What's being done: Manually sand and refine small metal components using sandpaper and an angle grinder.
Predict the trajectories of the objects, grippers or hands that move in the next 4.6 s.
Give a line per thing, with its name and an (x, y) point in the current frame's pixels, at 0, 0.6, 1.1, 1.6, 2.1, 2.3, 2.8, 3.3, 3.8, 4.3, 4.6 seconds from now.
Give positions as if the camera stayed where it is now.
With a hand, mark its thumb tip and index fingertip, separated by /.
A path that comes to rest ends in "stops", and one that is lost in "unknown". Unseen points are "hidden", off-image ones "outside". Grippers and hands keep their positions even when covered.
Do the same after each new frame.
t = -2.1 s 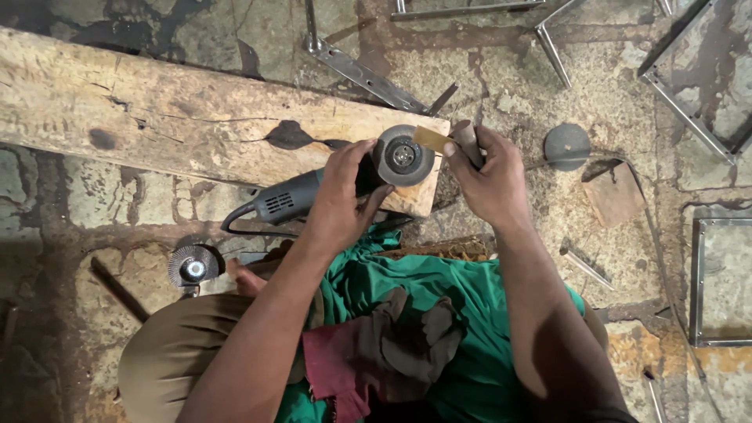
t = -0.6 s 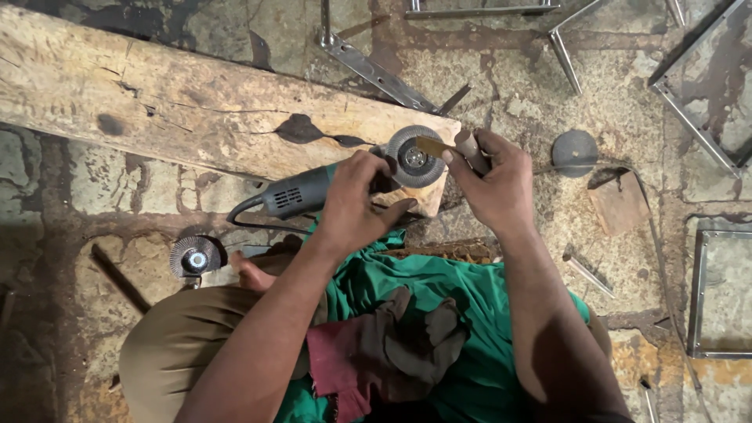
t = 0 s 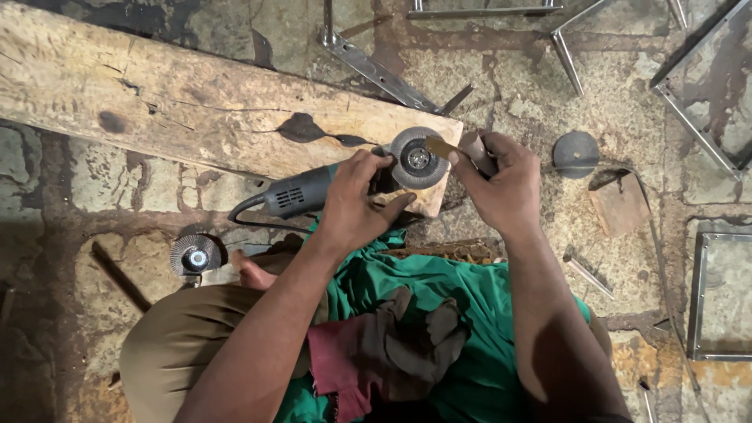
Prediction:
flat brass-colored metal strip: (443, 148) (440, 147) (440, 148) (443, 145) (440, 147) (440, 145) (439, 146) (430, 143) (426, 147) (426, 147) (417, 144)
thick steel rod: (478, 154) (476, 153) (474, 155) (480, 151) (475, 152) (475, 152) (474, 153) (457, 161) (450, 163) (451, 164) (498, 162)
left hand: (410, 198)/(390, 163) (414, 205)/(395, 131) (404, 190)/(381, 131) (403, 188)/(390, 132) (403, 186)/(384, 146) (402, 191)/(381, 132) (402, 186)/(380, 157) (406, 190)/(382, 136) (397, 179)/(373, 110) (417, 158)/(422, 136) (409, 152)/(416, 136)
right hand: (456, 156)/(466, 151) (454, 156)/(465, 155) (452, 158)/(467, 160) (457, 154)/(468, 150) (454, 155)/(465, 152) (453, 155)/(465, 152) (452, 155)/(464, 145) (444, 156)/(454, 155) (437, 158)/(446, 151) (434, 165)/(443, 150) (483, 151)/(487, 139)

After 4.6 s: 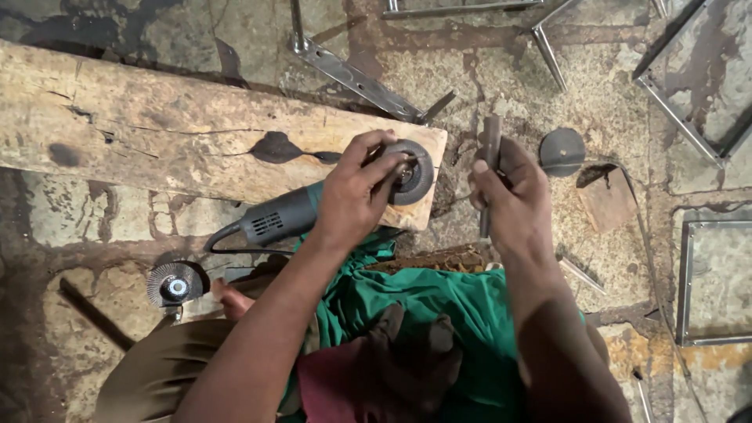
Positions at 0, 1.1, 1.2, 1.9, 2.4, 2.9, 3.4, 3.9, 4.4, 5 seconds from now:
flat brass-colored metal strip: (403, 162) (402, 158) (401, 159) (404, 159) (406, 159) (406, 157) (401, 159) (350, 149) (361, 170) (362, 180)
thick steel rod: (489, 174) (500, 187) (438, 184) (453, 215) (475, 168) (469, 193) (506, 159) (512, 161) (442, 163) (447, 146)
left hand: (395, 171)/(401, 154) (386, 170)/(390, 156) (386, 170)/(391, 156) (388, 169)/(394, 157) (391, 167)/(396, 157) (390, 168)/(394, 157) (395, 168)/(400, 156) (357, 159)/(356, 145) (380, 180)/(367, 159) (386, 195)/(358, 159)
right hand: (472, 164)/(476, 149) (468, 195)/(468, 174) (433, 203)/(429, 196) (461, 203)/(450, 201) (452, 199)/(440, 198) (469, 201)/(455, 201) (480, 186)/(461, 200) (506, 174)/(483, 175) (435, 176)/(428, 177) (440, 158)/(428, 151)

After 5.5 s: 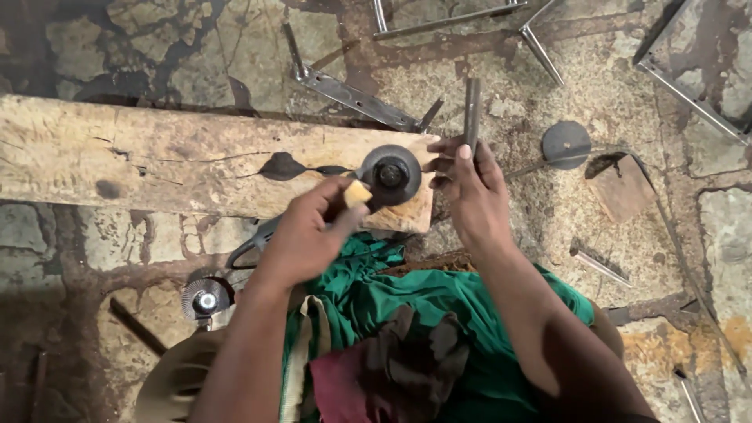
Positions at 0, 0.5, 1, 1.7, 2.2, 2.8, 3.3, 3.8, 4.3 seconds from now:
flat brass-colored metal strip: (356, 194) (357, 188) (384, 192) (393, 189) (384, 199) (417, 166) (413, 163) (407, 165) (404, 163)
thick steel rod: (471, 132) (409, 173) (420, 173) (430, 166) (445, 162) (454, 156) (445, 155) (433, 161) (426, 160)
left hand: (369, 217)/(369, 194) (355, 187)/(358, 169) (366, 196)/(368, 191) (326, 183)/(323, 175) (366, 212)/(369, 202) (387, 211)/(348, 135) (401, 203)/(347, 158) (405, 202)/(356, 148) (409, 203)/(354, 152)
right hand: (462, 149)/(446, 145) (398, 201)/(400, 193) (402, 199)/(404, 199) (415, 195)/(415, 200) (421, 195)/(422, 190) (433, 174)/(443, 181) (428, 172)/(440, 179) (424, 173)/(444, 188) (420, 172)/(433, 178)

